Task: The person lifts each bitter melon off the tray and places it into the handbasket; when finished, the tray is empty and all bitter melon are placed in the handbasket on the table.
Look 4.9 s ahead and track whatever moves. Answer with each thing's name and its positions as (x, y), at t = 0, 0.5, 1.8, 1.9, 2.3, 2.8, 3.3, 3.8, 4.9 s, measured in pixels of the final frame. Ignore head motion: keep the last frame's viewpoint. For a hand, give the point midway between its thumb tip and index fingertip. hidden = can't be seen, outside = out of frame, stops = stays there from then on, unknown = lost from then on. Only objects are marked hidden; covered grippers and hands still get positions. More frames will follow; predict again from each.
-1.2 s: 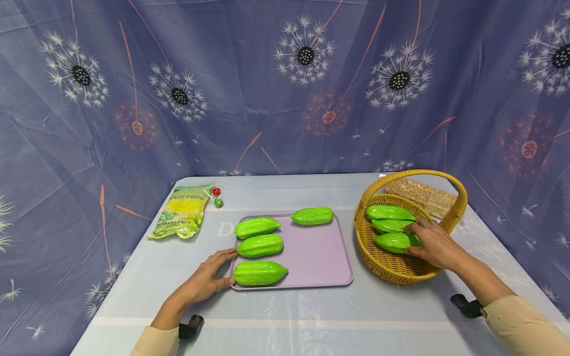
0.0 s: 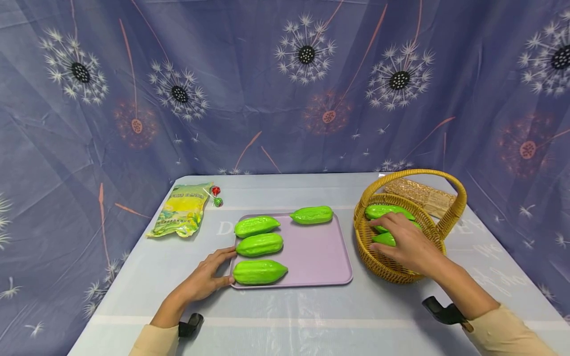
right hand: (372, 238) (341, 236) (309, 216) (310, 216) (310, 216) (308, 220) (307, 224) (307, 223) (310, 217)

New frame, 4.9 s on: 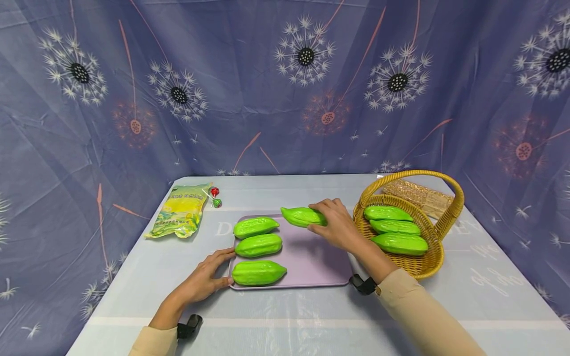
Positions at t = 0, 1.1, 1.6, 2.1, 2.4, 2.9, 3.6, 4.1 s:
green bitter melon: (305, 217) (353, 231) (381, 239) (393, 247) (393, 250) (393, 257) stops
right hand: (309, 217) (359, 232) (389, 243) (401, 251) (402, 254) (402, 259) stops

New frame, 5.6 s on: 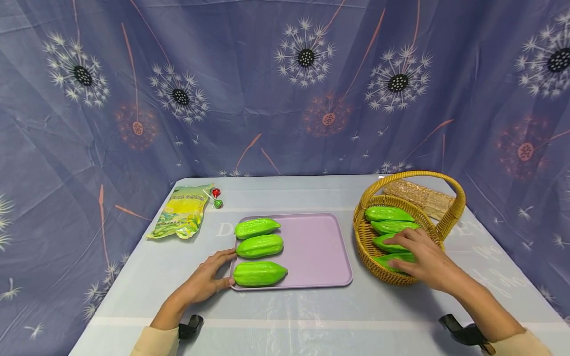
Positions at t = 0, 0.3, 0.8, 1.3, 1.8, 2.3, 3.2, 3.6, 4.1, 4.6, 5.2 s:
green bitter melon: (260, 273) (260, 273) (260, 273) (260, 273) (260, 273) (260, 273) (259, 274) (259, 274) (264, 270) (281, 261) (315, 254)
right hand: (388, 257) (374, 255) (344, 259) (310, 264) (287, 268) (271, 270) (261, 274) (261, 275) (267, 271) (284, 264) (320, 257)

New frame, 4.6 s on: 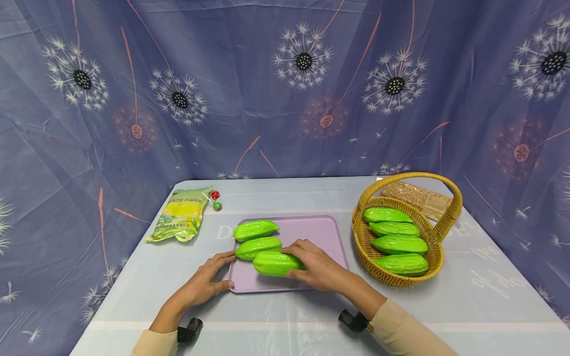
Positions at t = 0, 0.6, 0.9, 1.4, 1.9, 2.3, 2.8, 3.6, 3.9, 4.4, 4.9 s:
green bitter melon: (281, 263) (314, 255) (331, 252) (358, 247) (378, 242) (386, 239) (384, 233) (378, 229) (376, 229) (369, 235) (367, 234)
right hand: (283, 266) (318, 258) (337, 256) (365, 250) (386, 246) (394, 242) (392, 235) (381, 229) (379, 230) (377, 235) (374, 236)

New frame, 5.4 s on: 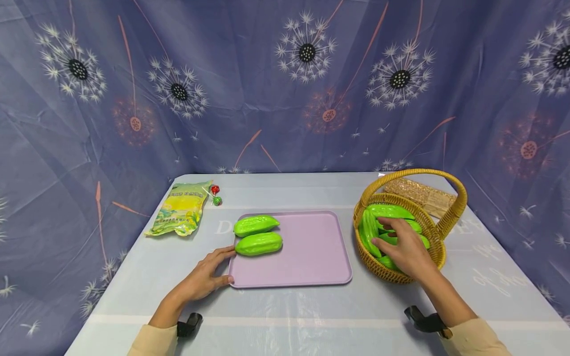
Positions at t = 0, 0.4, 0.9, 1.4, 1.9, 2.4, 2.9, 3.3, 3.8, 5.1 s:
green bitter melon: (259, 243) (259, 243) (259, 243) (259, 243) (259, 243) (259, 244) (259, 244) (262, 244) (279, 240) (357, 235)
right hand: (377, 231) (351, 236) (313, 242) (288, 243) (273, 242) (267, 242) (265, 242) (269, 242) (289, 239) (374, 236)

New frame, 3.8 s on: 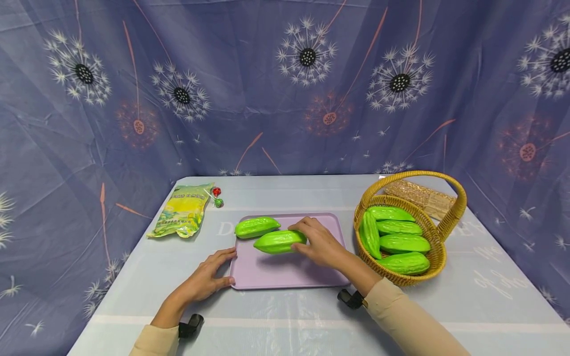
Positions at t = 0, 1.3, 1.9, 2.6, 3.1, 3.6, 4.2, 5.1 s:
green bitter melon: (280, 241) (357, 236) (397, 239) (413, 244) (407, 238) (400, 222) (398, 215) (395, 216)
right hand: (290, 240) (374, 237) (412, 240) (432, 244) (426, 237) (419, 221) (416, 212) (409, 212)

